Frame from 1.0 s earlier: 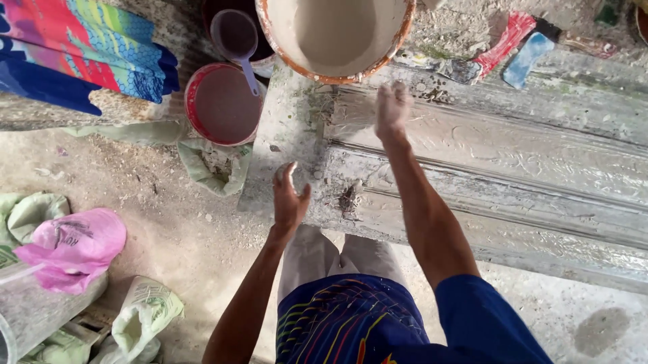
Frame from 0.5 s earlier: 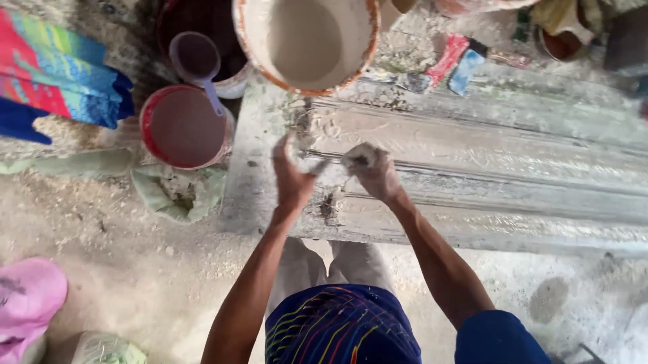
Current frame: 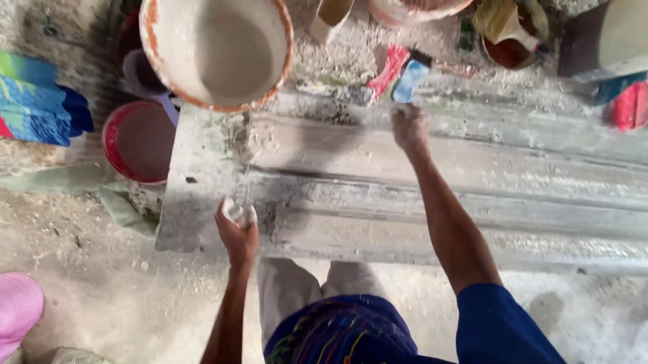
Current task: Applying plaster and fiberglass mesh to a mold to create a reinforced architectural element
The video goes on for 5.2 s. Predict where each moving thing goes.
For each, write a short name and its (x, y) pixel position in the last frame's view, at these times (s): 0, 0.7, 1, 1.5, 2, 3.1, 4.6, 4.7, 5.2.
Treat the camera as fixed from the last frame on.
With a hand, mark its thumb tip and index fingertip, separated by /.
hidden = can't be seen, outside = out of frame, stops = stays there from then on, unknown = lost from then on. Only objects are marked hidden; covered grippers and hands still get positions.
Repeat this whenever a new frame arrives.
blue plastic profile scraper: (410, 81) (407, 103) (312, 207) (287, 215) (287, 211) (436, 216) outside outside outside
left hand: (251, 206)/(223, 198) (310, 224)/(297, 214) (331, 229)/(317, 213) (287, 240)/(279, 229) (298, 242)/(285, 226) (437, 239)/(431, 231) outside outside outside
right hand: (392, 110)/(395, 102) (427, 99)/(426, 104) (352, 207)/(341, 205) (290, 200)/(293, 192) (295, 203)/(301, 196) (441, 206)/(444, 199) outside outside outside

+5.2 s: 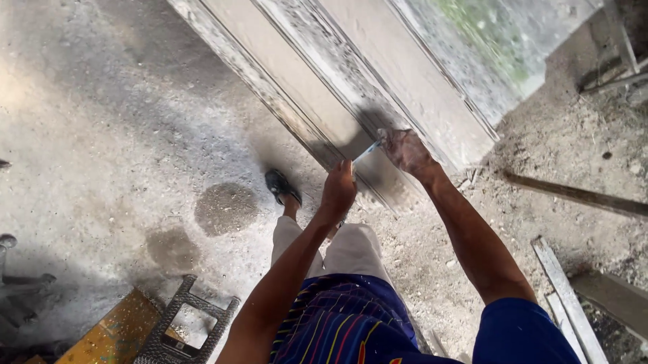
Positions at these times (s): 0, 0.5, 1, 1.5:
blue plastic profile scraper: (368, 152) (426, 226) (482, 182) (302, 141)
left hand: (350, 180)/(350, 163) (407, 242)/(407, 235) (449, 207)/(440, 199) (282, 161)/(284, 176)
right hand: (383, 145)/(391, 148) (440, 219)/(439, 216) (470, 237)/(474, 226) (386, 177)/(387, 171)

